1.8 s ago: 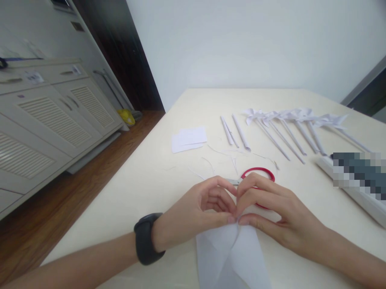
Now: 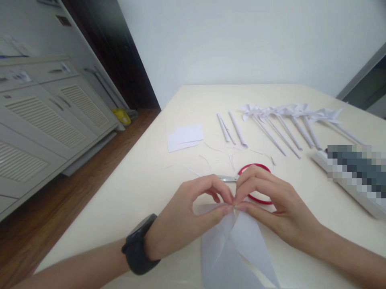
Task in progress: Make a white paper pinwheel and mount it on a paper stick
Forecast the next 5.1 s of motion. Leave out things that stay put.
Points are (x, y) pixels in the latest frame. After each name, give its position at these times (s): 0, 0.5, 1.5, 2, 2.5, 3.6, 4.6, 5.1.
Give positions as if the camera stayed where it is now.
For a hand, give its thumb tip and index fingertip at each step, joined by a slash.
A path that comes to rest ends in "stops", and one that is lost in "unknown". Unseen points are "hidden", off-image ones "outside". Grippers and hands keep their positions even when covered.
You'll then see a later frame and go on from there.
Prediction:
slit white paper square: (233, 244) (221, 233) (227, 239) (224, 237) (221, 224) (221, 225) (227, 233) (229, 236)
red-handled scissors: (245, 179) (245, 179) (245, 179) (245, 179) (247, 181) (254, 186) (247, 194) (243, 196)
left hand: (233, 209)/(233, 208) (234, 210)/(236, 211) (231, 216)/(236, 217) (225, 210)/(234, 213) (223, 191)/(224, 195) (221, 186)/(222, 188) (227, 193)/(226, 192) (227, 189)/(227, 191)
right hand: (240, 204)/(239, 209) (241, 209)/(239, 211) (245, 214)/(242, 215) (244, 209)/(242, 211) (261, 174)/(258, 171) (247, 196)/(256, 182) (244, 203)/(248, 188) (248, 206)/(246, 190)

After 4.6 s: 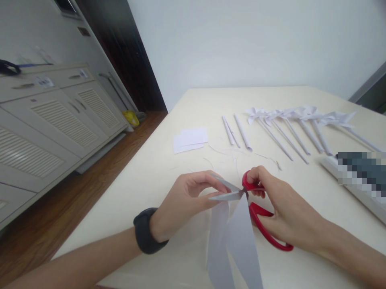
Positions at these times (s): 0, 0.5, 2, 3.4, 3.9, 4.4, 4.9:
slit white paper square: (229, 238) (230, 240) (227, 239) (232, 238) (238, 238) (236, 241) (236, 242)
red-handled scissors: (250, 199) (246, 200) (254, 183) (252, 187) (252, 182) stops
right hand: (247, 208)/(251, 193) (251, 211)/(249, 195) (253, 188)/(261, 185) (251, 192)/(247, 187) (239, 204)/(237, 199) (239, 202)/(237, 203) (240, 202)/(237, 204)

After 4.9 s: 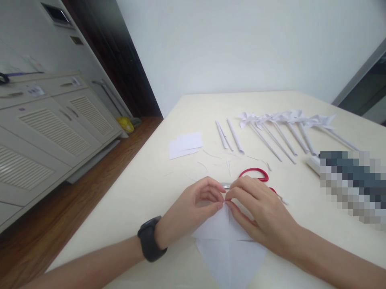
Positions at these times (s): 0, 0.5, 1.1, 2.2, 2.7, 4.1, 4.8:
slit white paper square: (229, 241) (231, 237) (227, 237) (226, 238) (216, 199) (231, 235) (226, 240)
left hand: (223, 204)/(226, 194) (229, 225)/(231, 204) (225, 229)/(227, 200) (226, 229)/(226, 225) (216, 190)/(217, 181) (224, 211)/(226, 202) (225, 204)/(225, 210)
right hand: (233, 203)/(230, 205) (239, 201)/(235, 202) (241, 211)/(233, 212) (237, 208)/(230, 201) (245, 185)/(242, 191) (236, 199)/(237, 200) (235, 202)/(230, 203)

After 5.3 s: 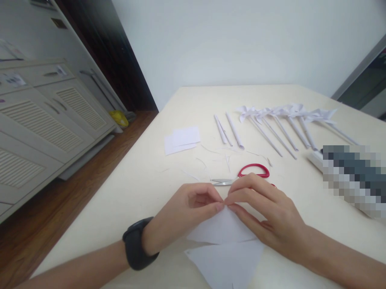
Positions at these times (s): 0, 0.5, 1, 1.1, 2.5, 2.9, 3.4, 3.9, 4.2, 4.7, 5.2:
slit white paper square: (227, 244) (223, 239) (225, 237) (224, 240) (220, 243) (220, 243) (217, 259) (220, 266) (219, 265) (220, 262) (222, 251)
left hand: (226, 205)/(223, 212) (223, 199)/(223, 205) (224, 203)/(225, 206) (224, 206)/(226, 210) (225, 209)/(227, 212) (226, 208)/(223, 211) (231, 223)/(227, 218) (232, 230)/(229, 225) (231, 222)/(229, 222) (232, 221)/(228, 220) (227, 214)/(228, 216)
right hand: (237, 207)/(228, 207) (241, 207)/(226, 202) (240, 201)/(228, 198) (236, 203)/(230, 203) (235, 208)/(237, 214) (235, 210)/(231, 206) (242, 217)/(236, 223) (241, 223)/(234, 229) (240, 223)/(232, 227) (238, 221)/(234, 223) (237, 215)/(234, 217)

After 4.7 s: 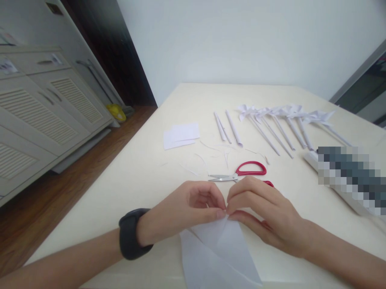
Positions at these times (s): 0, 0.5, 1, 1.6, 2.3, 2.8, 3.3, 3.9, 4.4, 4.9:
slit white paper square: (216, 252) (218, 242) (234, 234) (232, 236) (228, 241) (231, 246) (229, 245) (206, 266) (206, 269) (211, 244)
left hand: (228, 214)/(225, 213) (224, 207)/(225, 209) (228, 213)/(228, 211) (230, 223)/(225, 220) (228, 223)/(223, 224) (225, 217)/(225, 220) (225, 215)/(222, 220) (226, 238)/(228, 230) (230, 240)/(231, 219) (229, 216)/(226, 215)
right hand: (235, 213)/(230, 216) (233, 209)/(231, 210) (236, 213)/(233, 212) (236, 220)/(235, 214) (232, 223)/(228, 209) (232, 221)/(227, 208) (236, 223)/(228, 212) (234, 233)/(228, 232) (233, 230)/(226, 238) (234, 214)/(232, 213)

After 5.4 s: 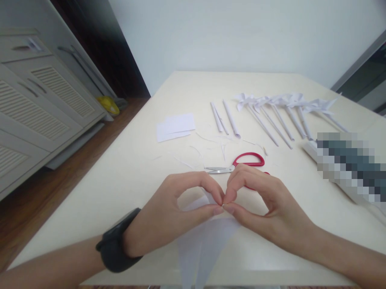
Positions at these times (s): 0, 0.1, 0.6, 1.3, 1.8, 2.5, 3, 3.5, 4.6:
slit white paper square: (204, 237) (204, 236) (185, 226) (179, 206) (177, 208) (187, 206) (189, 206) (191, 203) (192, 204)
red-handled scissors: (239, 169) (239, 169) (239, 169) (239, 169) (243, 165) (230, 189) (230, 187) stops
left hand: (223, 210)/(221, 209) (222, 208)/(221, 209) (217, 199)/(218, 203) (210, 182)/(211, 184) (210, 180)/(208, 182) (209, 185)/(209, 180) (211, 185)/(209, 180) (204, 182)/(209, 179) (207, 181)/(209, 178)
right hand: (229, 207)/(231, 208) (228, 206)/(230, 207) (234, 187)/(234, 190) (245, 174)/(240, 168) (241, 176)/(248, 166) (230, 198)/(233, 183) (233, 194)/(235, 179) (236, 194)/(237, 180) (234, 192)/(240, 179)

